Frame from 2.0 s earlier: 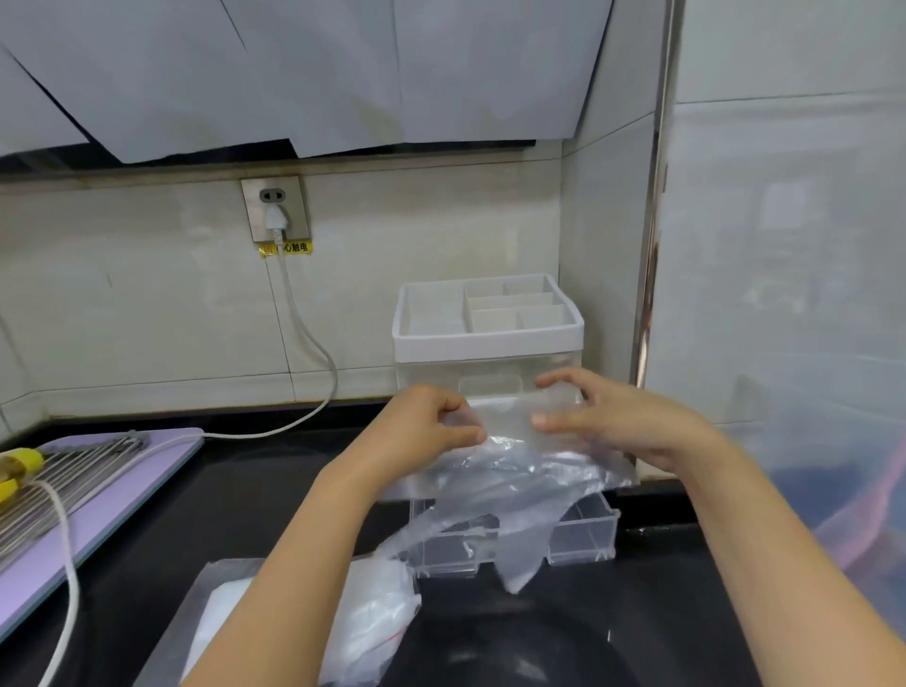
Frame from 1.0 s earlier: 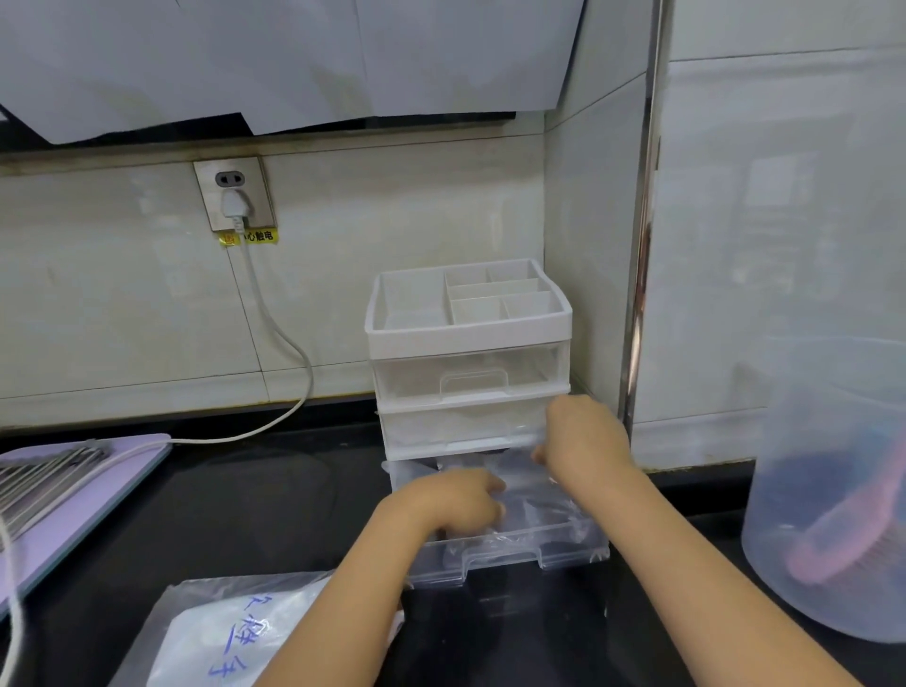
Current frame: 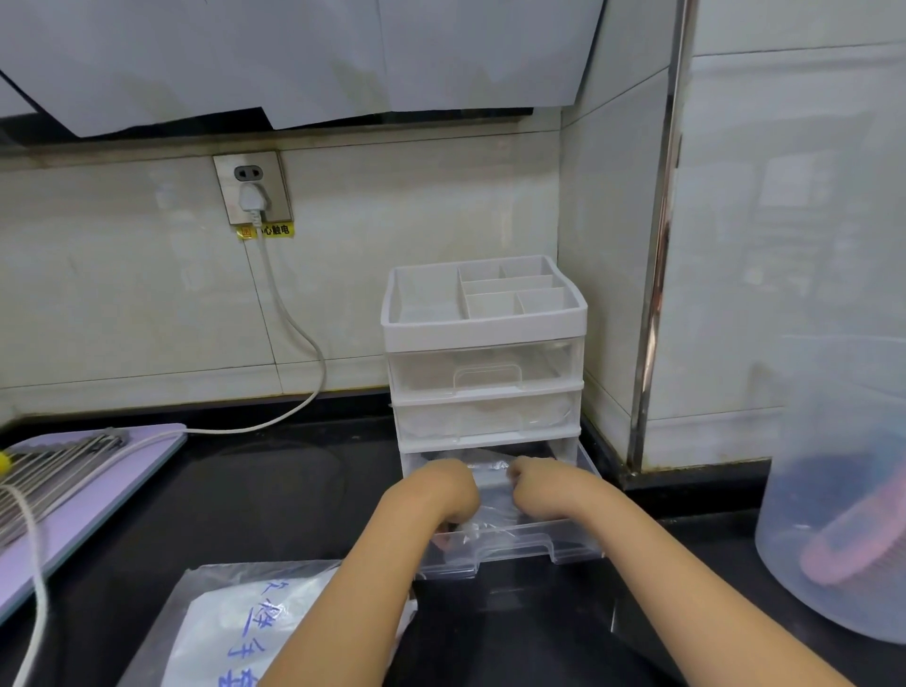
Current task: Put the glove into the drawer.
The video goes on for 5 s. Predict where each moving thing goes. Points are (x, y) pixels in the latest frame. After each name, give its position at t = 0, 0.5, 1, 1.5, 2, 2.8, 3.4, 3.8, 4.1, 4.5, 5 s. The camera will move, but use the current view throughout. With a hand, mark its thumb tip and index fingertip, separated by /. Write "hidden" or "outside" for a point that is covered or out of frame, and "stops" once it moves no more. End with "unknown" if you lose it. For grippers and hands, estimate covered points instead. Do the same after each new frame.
clear plastic glove: (494, 493) (492, 520) (492, 520) (492, 520) (492, 520) (492, 520) hidden hidden hidden hidden hidden
clear plastic glove: hidden hidden hidden (321, 636) (349, 609) (488, 492) (512, 480) (487, 484) (505, 501) (516, 472) (498, 509)
zip bag of gloves with blue writing: (258, 626) (258, 626) outside outside (285, 662) (239, 654) stops
left hand: (447, 505)/(457, 520) (423, 458)/(396, 486) (365, 586)/(369, 562) (355, 619)/(380, 590) (353, 627)/(331, 606) (428, 401)/(406, 428) (484, 444)/(476, 463) (414, 423)/(406, 454) (495, 425)/(494, 452) (510, 475)/(491, 511) (475, 487)/(471, 501)
right hand: (528, 493)/(514, 487) (468, 455)/(484, 476) (350, 665)/(351, 620) (376, 588)/(375, 601) (449, 475)/(446, 492) (578, 394)/(560, 398) (582, 397)/(559, 413) (556, 444)/(572, 431) (553, 455)/(569, 436) (548, 447)/(570, 425) (521, 466)/(511, 468)

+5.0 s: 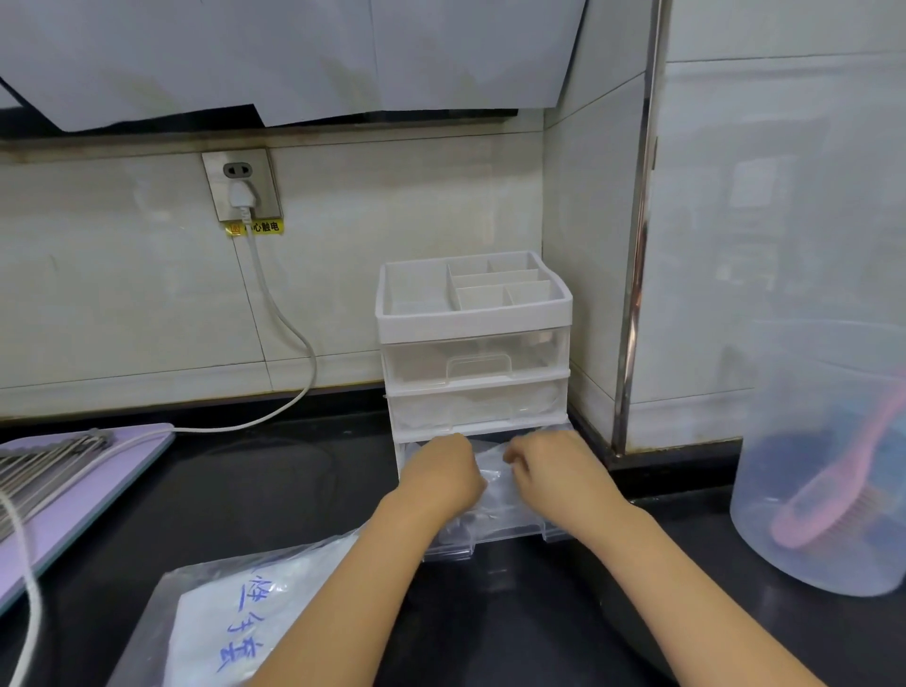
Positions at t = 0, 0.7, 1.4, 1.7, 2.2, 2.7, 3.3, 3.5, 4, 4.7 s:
clear plastic glove: (495, 484) (494, 483) (497, 508) (497, 508) (497, 508) (497, 508) (497, 508) (497, 508) (497, 508) hidden
clear plastic glove: hidden hidden hidden hidden (370, 547) (460, 485) (546, 488) (553, 471) (417, 307) (499, 444)
zip bag of gloves with blue writing: (252, 616) (252, 616) (252, 616) (261, 654) (259, 648) (246, 624) stops
left hand: (469, 472)/(465, 485) (483, 484)/(460, 469) (375, 517)/(377, 502) (353, 562)/(360, 541) (352, 601)/(322, 592) (347, 485)/(383, 463) (537, 449)/(526, 449) (533, 445)/(516, 444) (392, 321)/(398, 312) (478, 460)/(496, 456)
right hand: (512, 450)/(503, 454) (522, 465)/(522, 462) (419, 504)/(418, 505) (368, 568)/(357, 542) (430, 476)/(425, 476) (528, 398)/(514, 390) (582, 364)/(578, 351) (601, 361)/(596, 349) (524, 362)/(486, 393) (533, 427)/(554, 428)

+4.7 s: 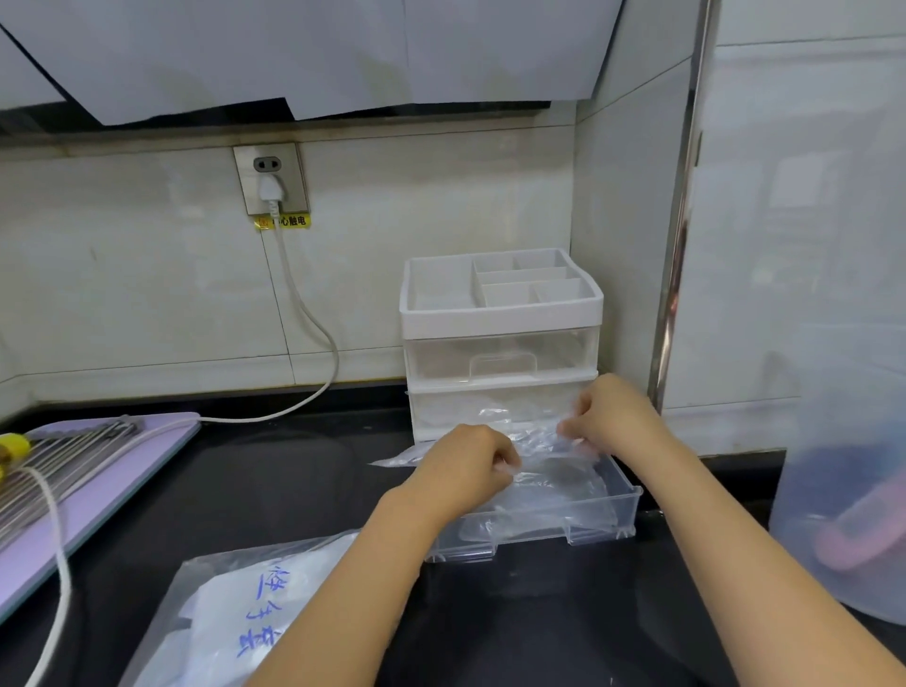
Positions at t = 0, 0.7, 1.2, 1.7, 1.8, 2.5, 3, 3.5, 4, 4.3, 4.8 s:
clear plastic glove: (524, 446) (527, 474) (539, 491) (527, 486) (527, 486) (511, 476) (554, 503) stops
clear plastic glove: hidden hidden hidden hidden hidden hidden hidden hidden hidden (390, 534) (398, 512)
zip bag of gloves with blue writing: (255, 612) (255, 612) (255, 612) (255, 612) (255, 612) (255, 612) (255, 612) (292, 628) (302, 635) (320, 618) (319, 614)
left hand: (501, 462)/(520, 459) (544, 484)/(504, 516) (533, 486)/(504, 509) (511, 483)/(514, 490) (511, 490)/(503, 490) (495, 484)/(481, 486) (445, 442)/(420, 471) (369, 558)/(387, 532) (401, 569)/(401, 551) (386, 577)/(361, 572) (402, 519)/(386, 517)
right hand: (558, 430)/(581, 432) (580, 476)/(553, 478) (558, 463)/(522, 486) (552, 494)/(502, 466) (550, 498)/(502, 465) (517, 473)/(533, 446) (489, 444)/(527, 457) (391, 570)/(375, 552) (381, 533)/(383, 532) (397, 480)/(406, 490) (396, 472)/(394, 472)

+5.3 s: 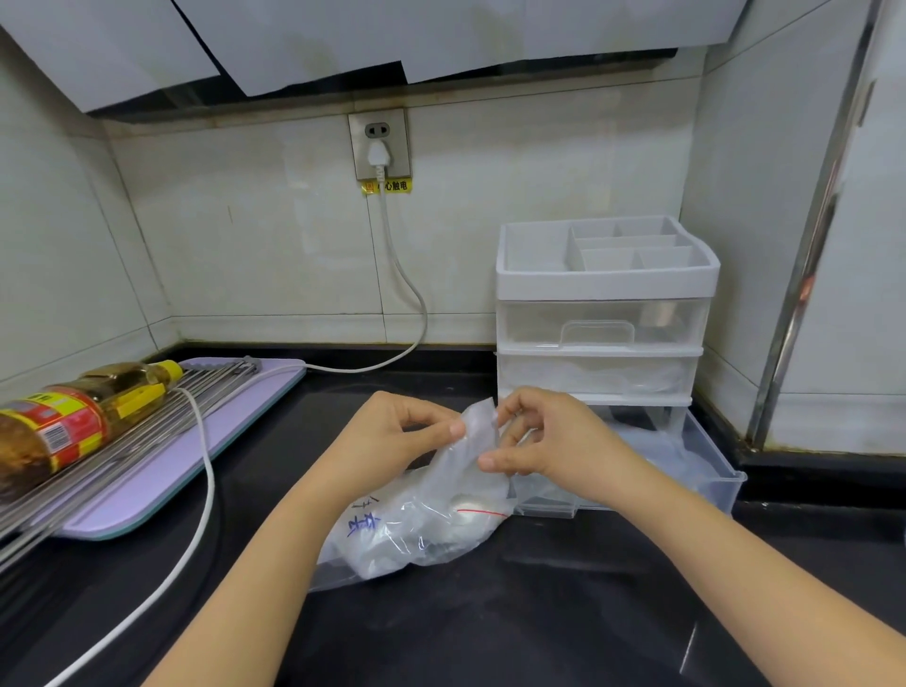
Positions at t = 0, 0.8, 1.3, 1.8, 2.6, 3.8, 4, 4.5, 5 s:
clear plastic glove: (462, 456) (444, 470) (418, 414) (454, 443) (559, 367) (623, 438) (616, 428) (646, 447) (650, 450)
zip bag of gloves with blue writing: (403, 524) (403, 524) (392, 495) (398, 502) (400, 507) (400, 496) stops
left hand: (464, 428)/(472, 437) (454, 429)/(459, 445) (387, 374)/(405, 384) (459, 402)/(465, 413) (457, 449)/(450, 431) (547, 406)/(527, 410) (526, 379)/(511, 381) (602, 449)/(599, 453) (636, 465)/(616, 453)
right hand: (473, 467)/(491, 430) (462, 441)/(472, 442) (496, 512)/(504, 526) (481, 375)/(465, 464) (615, 293)/(594, 290) (692, 415)/(688, 411) (685, 424)/(685, 414) (659, 442)/(686, 427) (651, 422)/(677, 420)

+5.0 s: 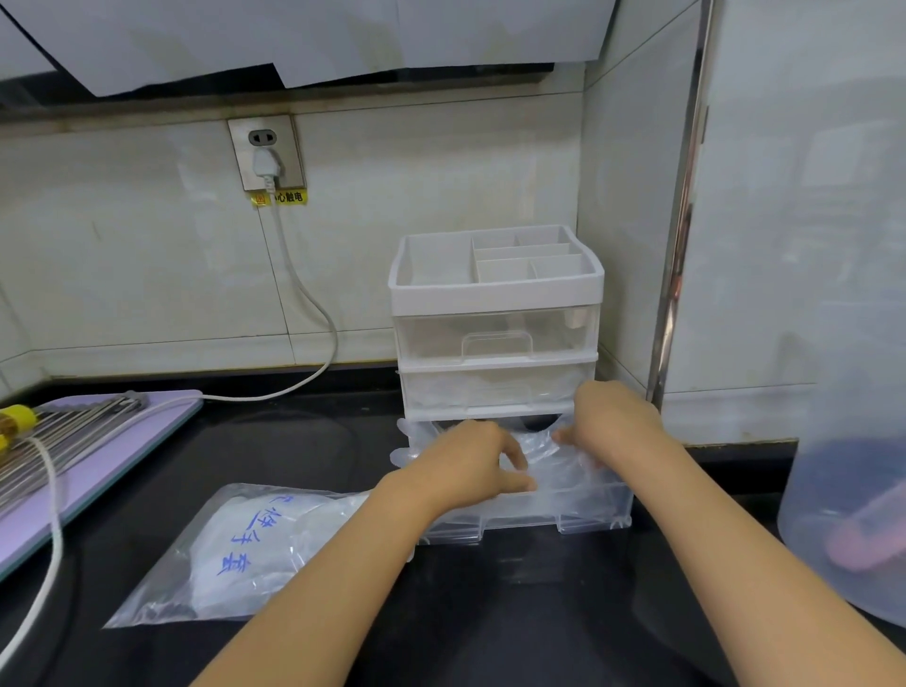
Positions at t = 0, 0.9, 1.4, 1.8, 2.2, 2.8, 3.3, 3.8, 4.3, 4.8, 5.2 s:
clear plastic glove: (538, 467) (501, 476) (502, 471) (505, 467) (496, 504) stops
clear plastic glove: hidden hidden hidden hidden hidden (383, 517) (367, 466) (451, 444) (399, 541) (309, 451) (309, 413)
clear plastic glove: hidden hidden hidden hidden hidden hidden (351, 476) (433, 461) (428, 560) (414, 574) (477, 602)
zip bag of gloves with blue writing: (262, 550) (262, 550) (262, 550) (262, 550) (262, 550) (262, 566) (269, 568) (216, 579) (198, 575) stops
left hand: (540, 478)/(523, 466) (487, 458)/(497, 480) (498, 473)/(482, 459) (501, 464)/(478, 442) (424, 440)/(434, 429) (394, 541)/(393, 500) (350, 512)/(306, 525) (337, 530)/(332, 495) (377, 444)/(397, 443) (236, 388)/(270, 388) (275, 308)/(306, 337)
right hand: (556, 430)/(580, 426) (522, 463)/(499, 464) (532, 480)/(495, 455) (546, 473)/(526, 460) (445, 452)/(445, 448) (378, 495)/(366, 494) (407, 403)/(383, 412) (519, 287)/(510, 332) (359, 387)/(383, 418) (466, 516)/(443, 483) (395, 344)/(377, 396)

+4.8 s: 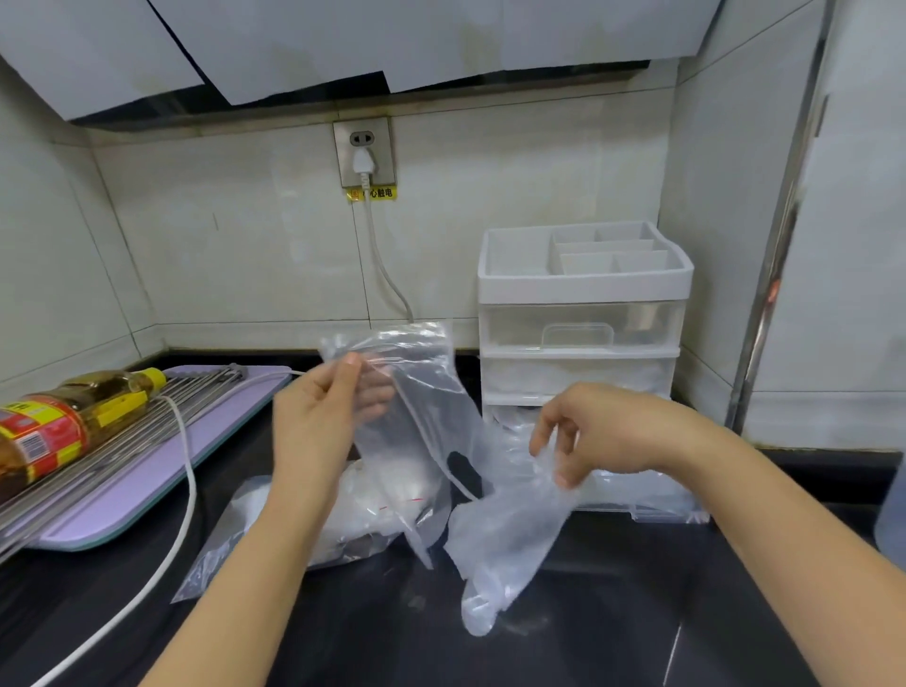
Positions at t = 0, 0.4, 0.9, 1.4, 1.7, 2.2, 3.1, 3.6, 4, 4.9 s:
clear plastic glove: (411, 418) (425, 380) (522, 401) (589, 428) (581, 434) (593, 465) (598, 466) (575, 452) (586, 456) (630, 460)
clear plastic glove: (510, 531) (568, 561) (568, 561) (568, 561) (568, 561) (568, 561) (568, 561) (568, 561) (568, 561) (551, 444)
left hand: (354, 357)/(380, 360) (401, 287)/(420, 315) (641, 411)/(601, 363) (615, 422)/(597, 439) (643, 447)/(602, 473) (632, 449)/(615, 425) (591, 450)/(563, 482) (543, 461)/(543, 471) (543, 459)/(546, 450) (552, 409)/(539, 408)
right hand: (552, 489)/(529, 458) (519, 319)/(483, 370) (624, 369)/(613, 380) (682, 403)/(671, 396) (684, 430)/(678, 410) (655, 419)/(653, 403) (604, 434)/(590, 436) (623, 454)/(584, 460) (639, 440)/(631, 455) (574, 371)/(556, 379)

